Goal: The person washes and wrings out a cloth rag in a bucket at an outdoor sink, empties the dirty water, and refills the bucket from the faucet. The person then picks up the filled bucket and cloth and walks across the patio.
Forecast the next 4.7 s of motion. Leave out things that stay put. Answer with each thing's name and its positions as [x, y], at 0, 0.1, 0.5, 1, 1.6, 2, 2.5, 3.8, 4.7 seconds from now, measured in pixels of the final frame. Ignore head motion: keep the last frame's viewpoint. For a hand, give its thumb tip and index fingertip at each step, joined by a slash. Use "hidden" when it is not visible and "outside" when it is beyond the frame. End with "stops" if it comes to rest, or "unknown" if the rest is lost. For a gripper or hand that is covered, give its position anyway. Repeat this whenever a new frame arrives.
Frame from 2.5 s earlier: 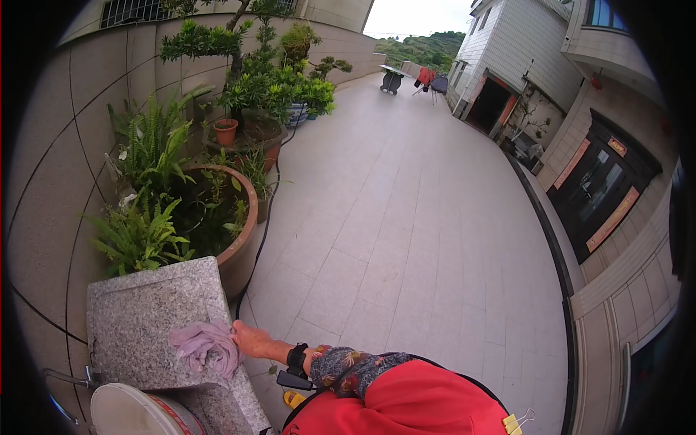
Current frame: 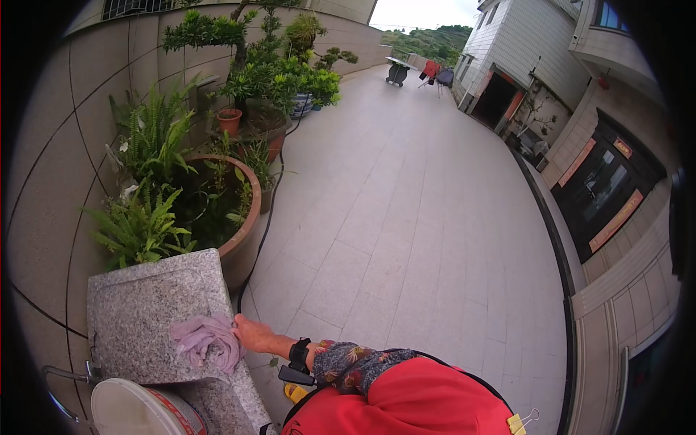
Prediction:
white plastic bucket: hidden hidden hidden hidden [146, 432] [148, 431] outside outside outside

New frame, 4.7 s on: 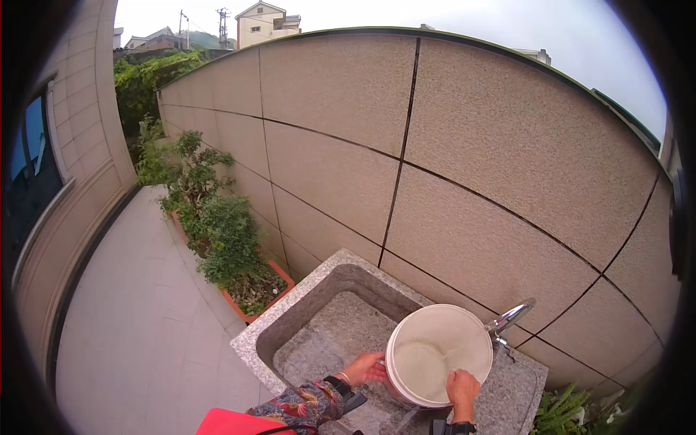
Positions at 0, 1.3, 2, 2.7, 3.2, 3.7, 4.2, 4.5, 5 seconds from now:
left hand: [383, 353]/[387, 361] [390, 359]/[391, 369] [369, 360]/[374, 371] [386, 346]/[387, 350] stops

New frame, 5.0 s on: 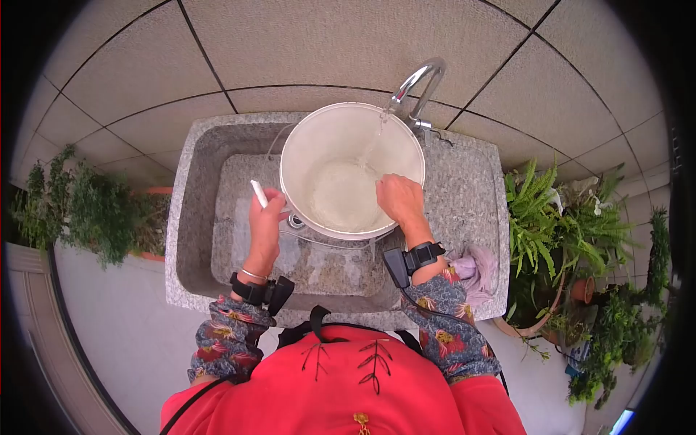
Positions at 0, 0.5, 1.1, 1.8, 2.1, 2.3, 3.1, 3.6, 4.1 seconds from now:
right hand: [382, 183]/[387, 191] [381, 183]/[387, 189] [381, 183]/[386, 190] [380, 184]/[386, 190] [380, 183]/[386, 189] [380, 182]/[386, 188] [435, 147]/[436, 147] [434, 138]/[430, 141] [436, 139]/[432, 142]

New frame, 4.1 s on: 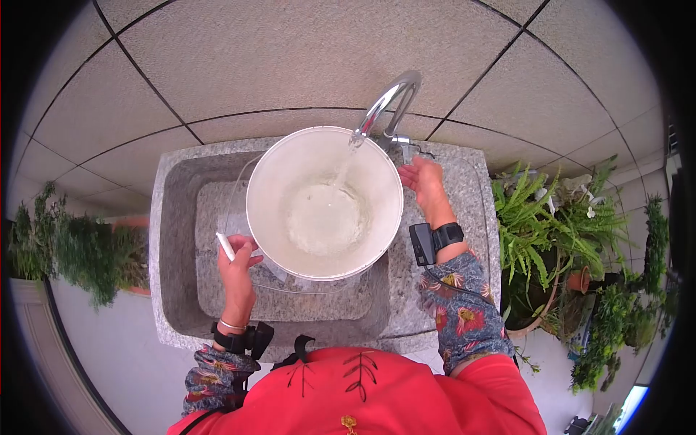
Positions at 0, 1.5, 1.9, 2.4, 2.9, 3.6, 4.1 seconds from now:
white plastic bucket: [324, 203] [295, 224] [314, 213] [297, 259] [314, 396] outside outside
left hand: [246, 243]/[245, 240] [237, 193]/[261, 205] [285, 179]/[289, 221] [240, 215]/[244, 273] unknown
right hand: [415, 156]/[411, 159] [416, 150]/[411, 149] [384, 224]/[384, 220] [363, 247]/[364, 237] [362, 323]/[370, 311] outside outside

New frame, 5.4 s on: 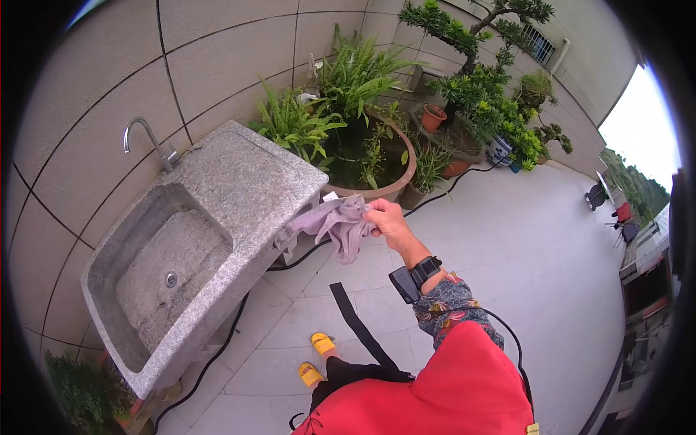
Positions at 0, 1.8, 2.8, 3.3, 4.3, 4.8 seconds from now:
white plastic bucket: hidden [519, 283] [579, 301] [591, 302] [611, 306] [617, 303]
pale purple cloth rag: [335, 223] [537, 399] [586, 378] [599, 370] [616, 353] [625, 344]
left hand: [262, 420]/[271, 425] [518, 273]/[518, 277] [580, 287]/[581, 288] [592, 293]/[594, 293] [612, 300]/[613, 300] [616, 304]/[617, 303]
right hand: [363, 217]/[366, 213] [544, 409]/[542, 415] [573, 395]/[571, 400] [602, 373]/[601, 377] [618, 357]/[616, 359] [626, 346]/[625, 349]

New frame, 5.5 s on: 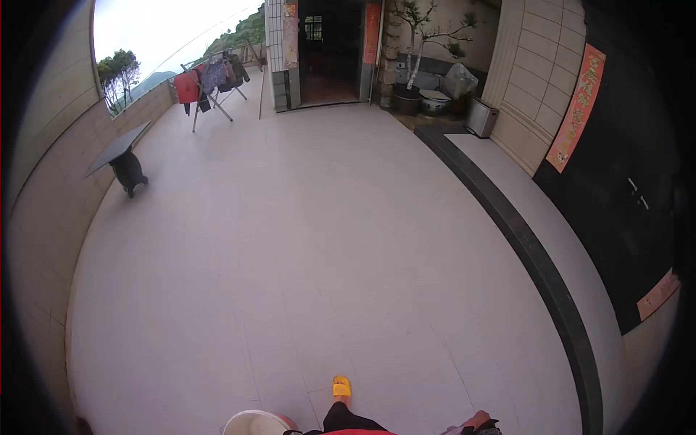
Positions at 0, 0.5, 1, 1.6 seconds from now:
white plastic bucket: [257, 425] [258, 332] [269, 247] [289, 172]
pale purple cloth rag: [454, 431] hidden hidden [395, 145]

